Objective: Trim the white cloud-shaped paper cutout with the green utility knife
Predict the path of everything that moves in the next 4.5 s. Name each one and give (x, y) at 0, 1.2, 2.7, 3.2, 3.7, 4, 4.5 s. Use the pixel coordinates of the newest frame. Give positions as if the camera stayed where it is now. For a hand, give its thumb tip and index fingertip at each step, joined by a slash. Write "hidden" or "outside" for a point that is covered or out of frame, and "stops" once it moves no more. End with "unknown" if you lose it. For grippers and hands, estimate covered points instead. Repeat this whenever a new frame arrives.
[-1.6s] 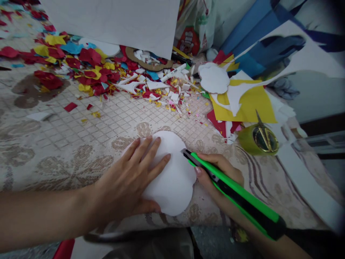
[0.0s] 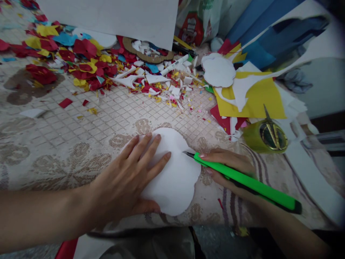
green utility knife: (243, 182) (250, 187) (234, 160) (234, 157) (236, 161) (237, 160) (237, 174)
large white cloud-shaped paper cutout: (162, 171) (160, 171) (154, 171) (154, 172) (155, 173) (157, 173) (158, 174)
left hand: (160, 209)/(168, 157) (159, 205)/(174, 164) (163, 191)/(174, 173) (163, 196)/(173, 173) (142, 196)/(171, 172) (149, 206)/(173, 172) (154, 209)/(173, 172)
right hand: (208, 167)/(198, 161) (210, 168)/(197, 160) (199, 155)/(187, 149) (199, 153)/(188, 148) (201, 154)/(190, 149) (202, 153)/(192, 147) (201, 158)/(193, 150)

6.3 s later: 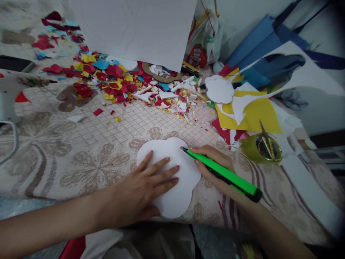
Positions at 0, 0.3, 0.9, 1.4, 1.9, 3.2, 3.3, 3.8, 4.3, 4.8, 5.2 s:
green utility knife: (222, 173) (224, 177) (224, 180) (221, 194) (230, 199) (233, 181) (233, 181) (233, 180) (235, 174) (235, 171) (234, 170)
left hand: (152, 204)/(179, 183) (156, 206)/(179, 183) (166, 211)/(179, 182) (167, 214)/(181, 182) (167, 212)/(180, 183) (158, 205)/(179, 183) (158, 204)/(180, 183) (162, 206)/(180, 183) (158, 204)/(179, 182) (163, 207)/(180, 183) (166, 211)/(180, 183)
right hand: (197, 161)/(190, 153) (198, 165)/(191, 155) (197, 164)/(192, 155) (197, 170)/(194, 161) (201, 174)/(199, 163) (205, 171)/(197, 163) (205, 171)/(197, 163) (204, 170)/(196, 163) (207, 169)/(197, 162) stops

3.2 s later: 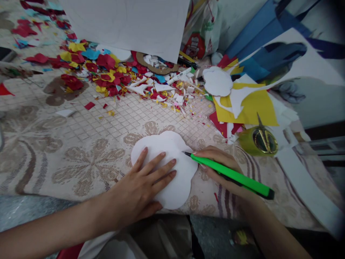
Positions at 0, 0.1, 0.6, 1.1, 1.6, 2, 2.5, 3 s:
green utility knife: (229, 173) (229, 173) (228, 172) (230, 166) (231, 164) (230, 163) (230, 163) (231, 167)
left hand: (155, 198)/(176, 177) (155, 198)/(176, 176) (158, 199)/(176, 176) (155, 197)/(175, 175) (159, 200)/(176, 177) (162, 204)/(176, 177) (154, 198)/(176, 176) (155, 198)/(176, 176)

